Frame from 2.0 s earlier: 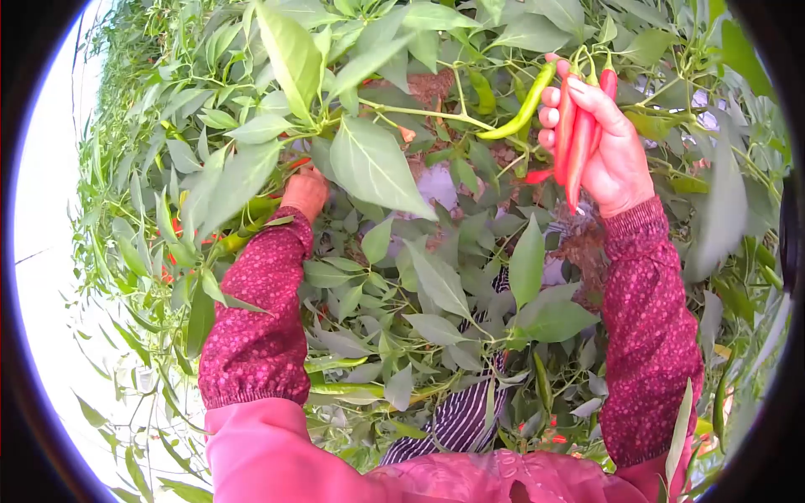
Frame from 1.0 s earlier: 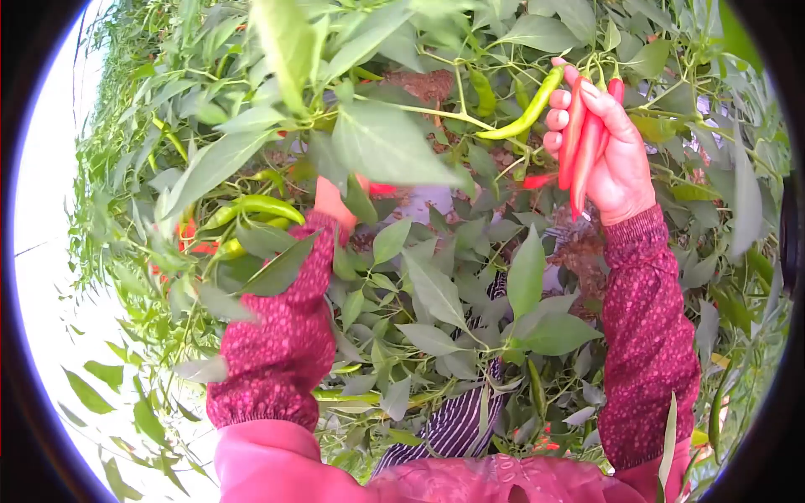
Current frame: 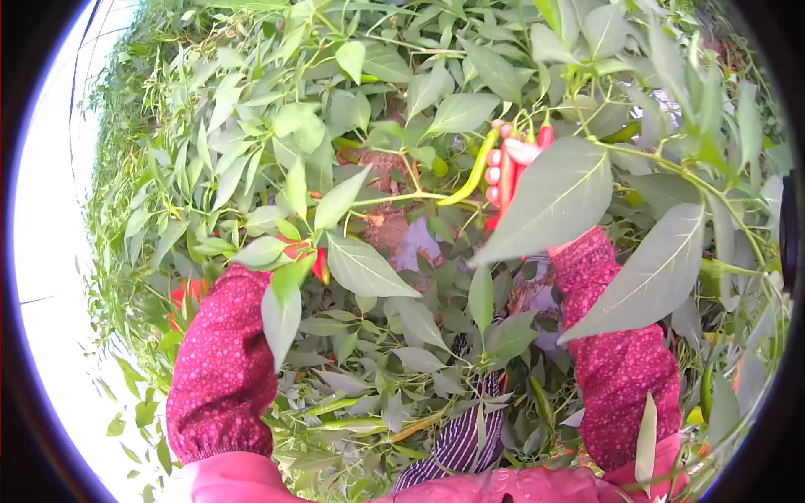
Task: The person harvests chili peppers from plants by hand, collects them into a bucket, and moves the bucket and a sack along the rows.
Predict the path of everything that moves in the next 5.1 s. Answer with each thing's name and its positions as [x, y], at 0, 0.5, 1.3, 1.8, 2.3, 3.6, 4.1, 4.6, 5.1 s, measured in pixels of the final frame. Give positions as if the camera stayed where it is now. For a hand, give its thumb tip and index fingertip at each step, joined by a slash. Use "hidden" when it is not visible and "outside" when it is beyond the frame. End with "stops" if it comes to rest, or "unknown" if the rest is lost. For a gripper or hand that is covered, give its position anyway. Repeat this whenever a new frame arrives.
bunch of red chili peppers: [513, 170] [542, 220] [431, 161] [436, 150] [429, 162] [426, 173] [429, 167] [448, 156] [459, 154]
small handful of red chili peppers: [314, 260] [294, 238] [214, 204] [217, 211] [214, 217] [226, 214] [237, 213] [243, 223] [163, 230]
left hand: [317, 217]/[318, 208] [273, 226]/[271, 219] [212, 218]/[214, 210] [226, 235]/[227, 233] [231, 211]/[226, 207] [236, 218]/[227, 204] [238, 220]/[232, 212] [224, 225]/[223, 222] [174, 239]/[179, 228]
right hand: [519, 144]/[498, 133] [528, 191]/[518, 158] [408, 156]/[414, 97] [403, 143]/[417, 90] [402, 161]/[403, 114] [402, 172]/[398, 137] [405, 170]/[401, 138] [425, 156]/[421, 129] [423, 137]/[423, 116]

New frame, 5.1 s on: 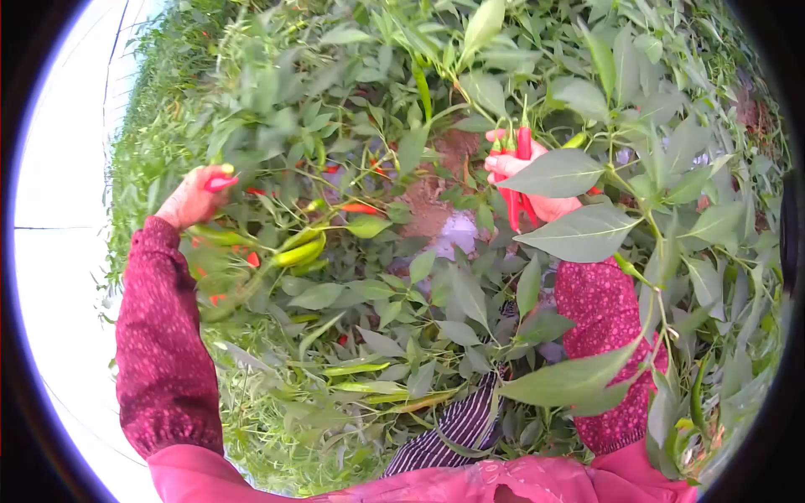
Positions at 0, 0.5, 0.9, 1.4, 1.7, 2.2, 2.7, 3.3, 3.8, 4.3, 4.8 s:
bunch of red chili peppers: [514, 180] [462, 219] [457, 208] [454, 219] [450, 216] [477, 161] [495, 155] [519, 154] [506, 159] [511, 159] [505, 153]
small handful of red chili peppers: [219, 182] [418, 167] [409, 163] [445, 184] [446, 185] [480, 129] [502, 121] [533, 121] [520, 127] [525, 130] [517, 123]
left hand: [230, 193]/[236, 183] [435, 181]/[433, 155] [426, 168]/[431, 168] [454, 177]/[455, 175] [455, 194]/[456, 200] [367, 191]/[373, 186] [343, 145]/[346, 140] [320, 192]/[310, 179] [376, 148]/[362, 141] [384, 170]/[387, 153] [275, 215]/[282, 217]
right hand: [490, 159]/[491, 138] [447, 191]/[439, 176] [442, 184]/[441, 161] [432, 216]/[439, 181] [424, 222]/[435, 178] [461, 153]/[473, 125] [485, 139]/[484, 117] [520, 135]/[512, 110] [504, 147]/[498, 115] [510, 149]/[502, 118] [506, 146]/[496, 112]

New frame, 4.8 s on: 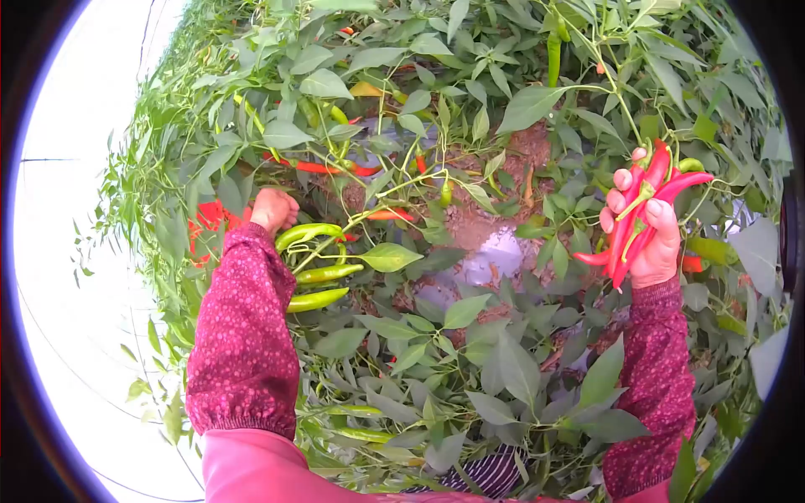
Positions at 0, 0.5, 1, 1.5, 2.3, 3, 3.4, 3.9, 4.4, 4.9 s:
bunch of red chili peppers: [642, 211] [644, 212] [646, 210] [611, 231] [577, 377] [572, 423] [650, 483] outside outside [567, 492]
small handful of red chili peppers: [667, 179] [667, 180] [665, 179] [627, 180] [602, 361] [610, 398] [687, 482] hidden outside hidden
left hand: [290, 202]/[299, 206] [276, 211]/[276, 202] [302, 234]/[305, 228] [304, 235]/[304, 239] [340, 254]/[351, 243] [301, 228]/[298, 226] [422, 358]/[420, 362] unknown
right hand: [653, 206]/[636, 149] [653, 205]/[638, 149] [654, 200]/[639, 146] [621, 220]/[589, 164] [572, 396]/[552, 340] [570, 449]/[566, 394] outside/[675, 465] unknown

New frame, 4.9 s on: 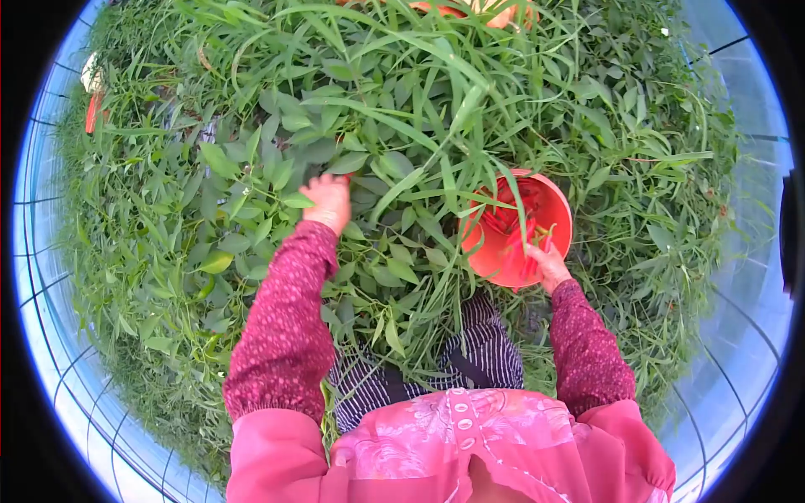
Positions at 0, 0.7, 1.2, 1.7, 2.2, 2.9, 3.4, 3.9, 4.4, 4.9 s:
bunch of red chili peppers: [526, 249] [472, 208] hidden hidden hidden hidden hidden hidden hidden hidden
orange-red chili pepper: hidden [326, 174] [326, 174] [331, 168] [332, 216] [341, 258] [335, 169] [364, 222] [377, 188] [331, 120]
short red chili pepper: hidden hidden [324, 123] [324, 123] [324, 123] [324, 123] [324, 123] [323, 121] [319, 129] [312, 144]
left hand: [337, 201]/[333, 191] [305, 267]/[303, 255] [305, 268]/[301, 253] [308, 269]/[303, 249] [309, 252]/[300, 239] [347, 178]/[342, 155] [342, 167]/[348, 154] [342, 121]/[330, 121] [340, 122]/[334, 127] [311, 142]/[314, 142]
right hand: [527, 245]/[531, 231] [475, 250]/[478, 246] [341, 159]/[343, 155] [349, 166]/[341, 154] [350, 219]/[350, 207] [345, 272]/[346, 256] [350, 184]/[358, 175] [379, 232]/[380, 223] [376, 220]/[373, 216] [324, 164]/[324, 155]

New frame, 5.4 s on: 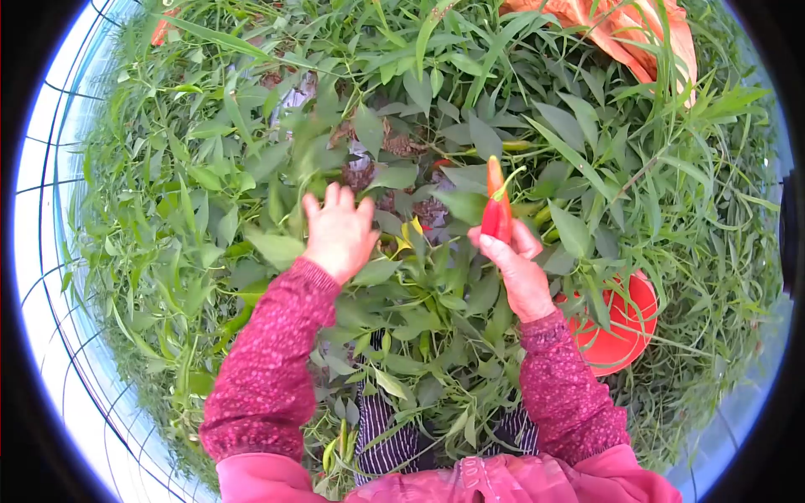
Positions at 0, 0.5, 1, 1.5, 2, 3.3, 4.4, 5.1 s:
orange-red chili pepper: [498, 189] [375, 304] [385, 311] [393, 324] [414, 295] hidden hidden hidden
short red chili pepper: [491, 220] [379, 318] [375, 317] [386, 329] [421, 304] hidden hidden hidden
red plastic bucket: [606, 322] [606, 322] [606, 322] [606, 322] [606, 322] [506, 272] [596, 283] [584, 273]
left hand: [374, 229]/[362, 202] [341, 303]/[323, 297] [403, 254]/[404, 251] [410, 249]/[409, 241] [368, 253]/[370, 249] [419, 178]/[423, 152] [400, 187]/[410, 172] [392, 192]/[397, 182]
right hand: [486, 239]/[484, 221] [390, 334]/[394, 318] [386, 331]/[391, 316] [394, 338]/[396, 324] [423, 316]/[423, 310] [561, 310]/[574, 297] [629, 332]/[628, 324] [611, 327]/[614, 325]

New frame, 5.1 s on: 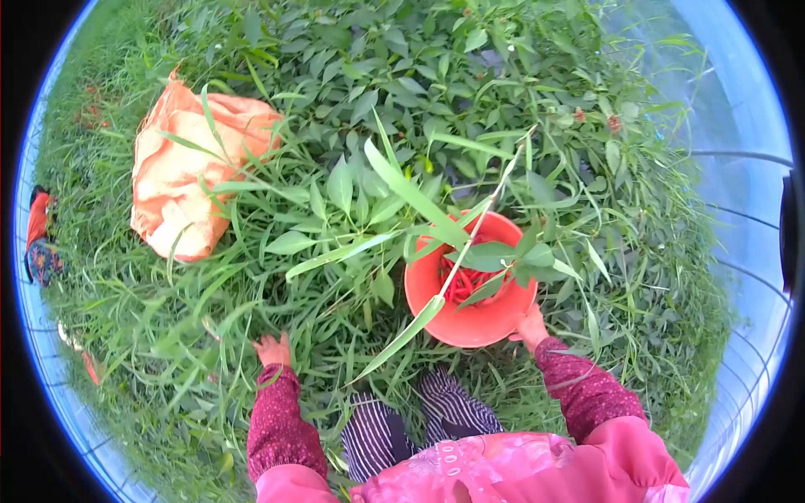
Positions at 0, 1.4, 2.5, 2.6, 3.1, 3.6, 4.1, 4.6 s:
red plastic bucket: [470, 279] [441, 267] [424, 260] [421, 256] [403, 241] [429, 253] [432, 288] [378, 216]
orange woven sack: [195, 170] [195, 170] [195, 170] [195, 170] [197, 170] [126, 91] hidden outside
left hand: [282, 347]/[281, 334] [271, 342]/[271, 324] [202, 179]/[197, 159] [179, 151]/[161, 130] [211, 205]/[200, 200] unknown
right hand: [515, 314]/[520, 306] [489, 300]/[497, 293] [468, 294]/[478, 279] [466, 296]/[478, 272] [431, 272]/[447, 253] [464, 273]/[470, 260] [450, 237]/[452, 228] [430, 241]/[430, 240]

